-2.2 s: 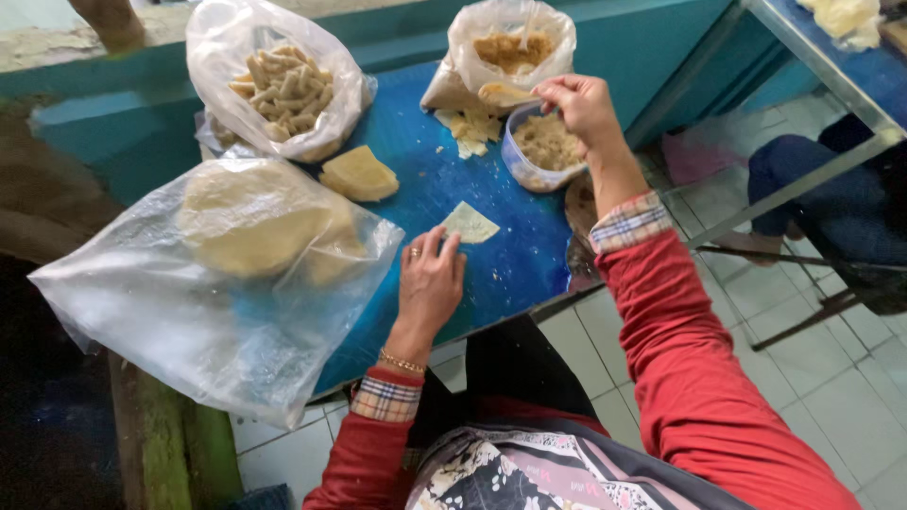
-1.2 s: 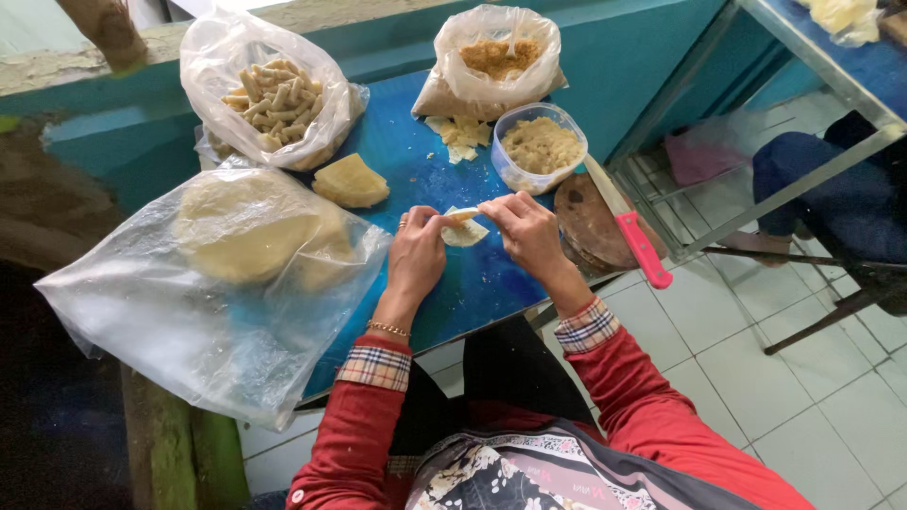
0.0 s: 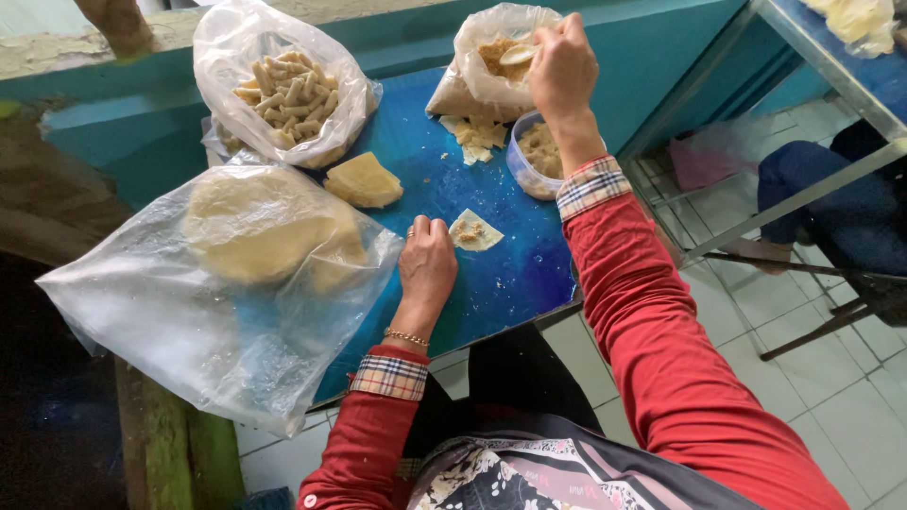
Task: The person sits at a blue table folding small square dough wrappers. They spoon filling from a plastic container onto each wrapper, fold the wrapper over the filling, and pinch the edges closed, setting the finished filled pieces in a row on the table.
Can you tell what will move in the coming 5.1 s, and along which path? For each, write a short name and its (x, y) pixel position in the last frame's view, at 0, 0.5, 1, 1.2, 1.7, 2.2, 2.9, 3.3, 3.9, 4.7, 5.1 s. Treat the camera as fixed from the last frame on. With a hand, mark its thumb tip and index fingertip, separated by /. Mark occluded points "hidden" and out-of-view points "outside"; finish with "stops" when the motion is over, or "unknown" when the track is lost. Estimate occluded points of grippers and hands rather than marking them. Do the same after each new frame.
left hand: (444, 233)/(440, 239) (443, 229)/(439, 232) (442, 230)/(438, 230) (444, 232)/(439, 231) (451, 230)/(447, 231) (459, 240)/(457, 230) (462, 246)/(458, 246) (464, 243)/(455, 238) (464, 247)/(458, 248) (462, 244)/(456, 235) (442, 233)/(447, 216)
right hand: (543, 48)/(536, 42) (477, 223)/(459, 210) (488, 229)/(469, 218) (493, 228)/(475, 218) (486, 232)/(494, 228) (470, 252)/(470, 233) (467, 251)/(472, 245) (474, 260)/(471, 250) (474, 252)/(477, 246) (475, 245)/(474, 240) (471, 247)/(469, 218)

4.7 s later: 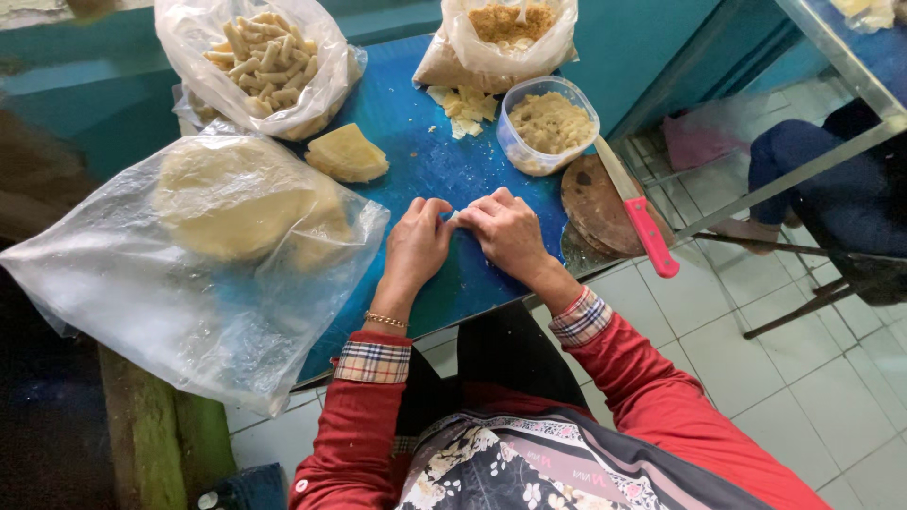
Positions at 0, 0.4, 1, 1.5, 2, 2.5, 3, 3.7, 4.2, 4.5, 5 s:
thin dough wrapper: hidden hidden hidden hidden hidden (464, 175) (443, 185) (446, 189) stops
thin dough wrapper: hidden hidden hidden hidden hidden hidden hidden hidden (442, 188) (476, 163) (445, 182)
thin dough wrapper: hidden hidden hidden (353, 127) (442, 171) (429, 205) (433, 205) (414, 194) (416, 202) (409, 200) (407, 199)
left hand: (451, 222)/(445, 213) (431, 211)/(435, 194) (443, 220)/(445, 215) (442, 220)/(443, 214) (436, 188)/(431, 178) (426, 194)/(424, 192) (420, 194)/(422, 186) (407, 205)/(406, 185) (409, 193)/(409, 189) (400, 192)/(400, 187) (396, 191)/(396, 186)
right hand: (464, 223)/(463, 218) (460, 225)/(459, 196) (344, 133)/(351, 125) (365, 128)/(369, 122) (454, 170)/(455, 165) (470, 164)/(465, 161) (448, 172)/(446, 170) (452, 170)/(453, 165) (450, 178)/(438, 177) (490, 136)/(480, 136) (445, 191)/(440, 185)

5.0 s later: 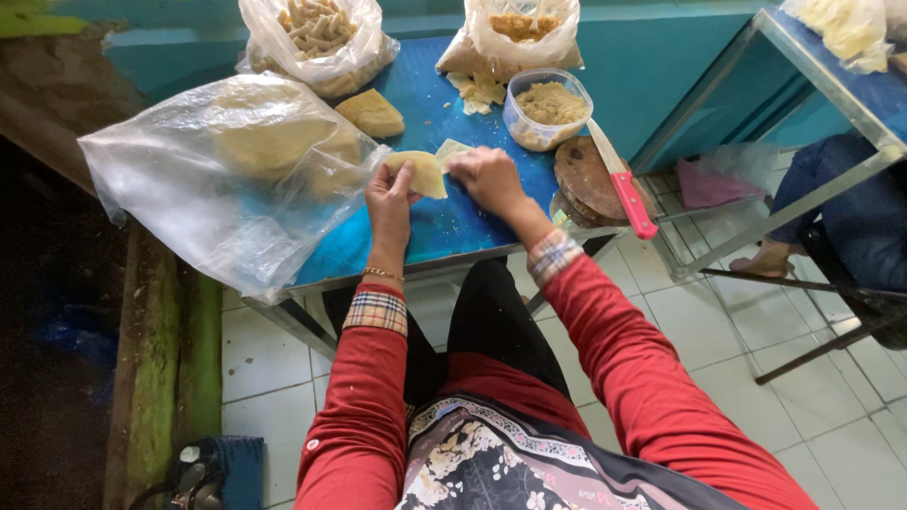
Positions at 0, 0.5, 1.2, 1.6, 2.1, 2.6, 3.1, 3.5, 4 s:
thin dough wrapper: (418, 173) (415, 171) (431, 171) (434, 184) (442, 193) (445, 198) (441, 197) (443, 197) (423, 177)
left hand: (409, 163)/(410, 161) (406, 163)/(408, 157) (417, 169)/(420, 161) (424, 173)/(425, 173) (433, 177)/(437, 178) (436, 179)/(441, 179) (436, 181)/(435, 180) (440, 184)/(436, 183) (402, 171)/(400, 169)
right hand: (454, 173)/(451, 168) (471, 179)/(452, 173) (465, 159)/(465, 150) (442, 177)/(439, 172) (452, 181)/(441, 182) (446, 188)/(442, 183) (442, 193)/(443, 184) (444, 196)/(447, 188) (501, 158)/(489, 155)

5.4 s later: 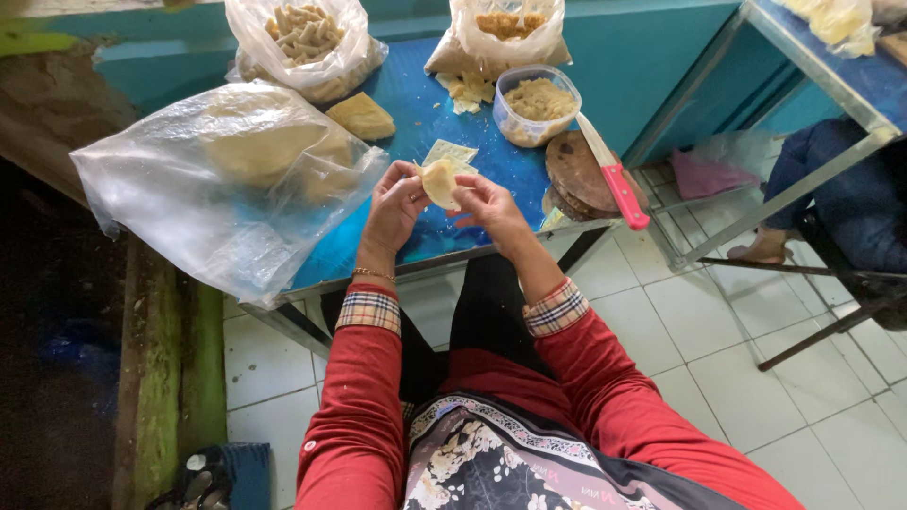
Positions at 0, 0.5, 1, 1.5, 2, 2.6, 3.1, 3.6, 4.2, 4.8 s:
thin dough wrapper: (442, 184) (461, 195) (466, 200) stops
left hand: (414, 179)/(412, 173) (449, 194)/(441, 169) (452, 206)/(453, 201) (463, 225)/(458, 215) (463, 227)/(459, 218) (465, 231)/(461, 221) (466, 230)/(464, 220) (467, 228)/(465, 220) (466, 227)/(462, 222) (460, 221)/(457, 217)
right hand: (460, 194)/(453, 184) (480, 191)/(480, 185) (481, 207)/(482, 203) (531, 170)/(531, 152) (508, 180)/(486, 172) (497, 214)/(455, 208) (484, 168)/(440, 160) (522, 214)/(470, 215) (491, 168)/(452, 160) (540, 177)/(544, 119)

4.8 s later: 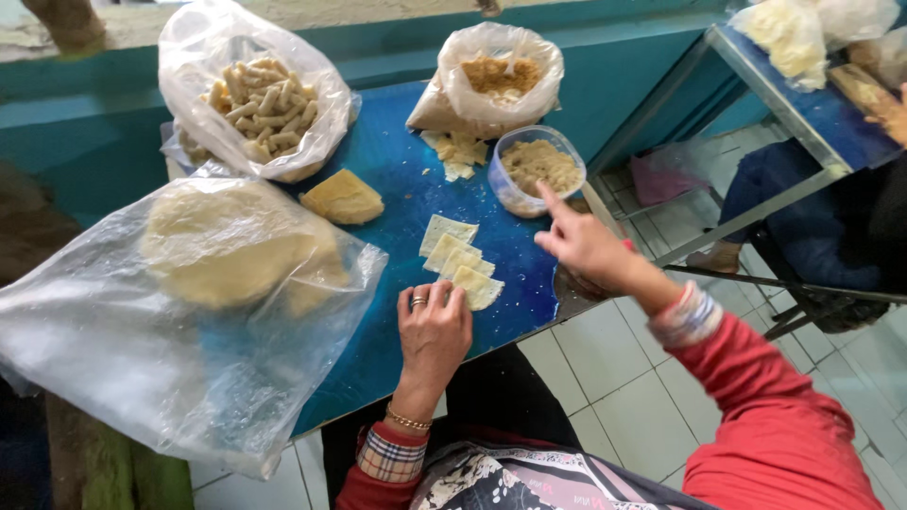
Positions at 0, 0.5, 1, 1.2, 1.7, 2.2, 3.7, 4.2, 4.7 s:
left hand: (462, 300)/(458, 296) (456, 292)/(453, 291) (442, 290)/(439, 280) (439, 293)/(437, 281) (444, 295)/(442, 287) (451, 299)/(451, 289) stops
right hand: (538, 239)/(539, 177) (541, 263)/(509, 234) (545, 203)/(522, 178) (559, 233)/(523, 207) (533, 198)/(532, 193) (527, 205)/(531, 195) (531, 216)/(535, 195) (528, 216)/(529, 196) (570, 247)/(573, 217)

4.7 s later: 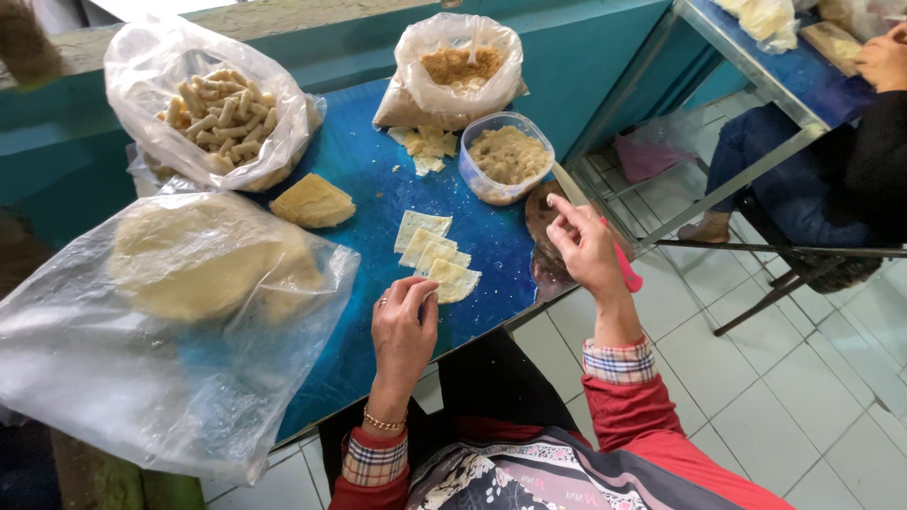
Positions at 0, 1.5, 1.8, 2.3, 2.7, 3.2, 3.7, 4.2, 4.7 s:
left hand: (433, 295)/(433, 285) (436, 296)/(435, 287) (436, 296)/(435, 287) (435, 297)/(434, 287) (435, 297)/(434, 287) (438, 295)/(437, 287) (442, 297)/(443, 289) (446, 305)/(446, 296) (449, 312)/(447, 301)
right hand: (551, 231)/(551, 201) (544, 200)/(546, 166) (553, 203)/(542, 169) (553, 186)/(548, 165) (550, 182)/(541, 175) (506, 184)/(497, 163) (448, 184)/(440, 171) (494, 48)/(485, 38) (476, 103)/(486, 89)

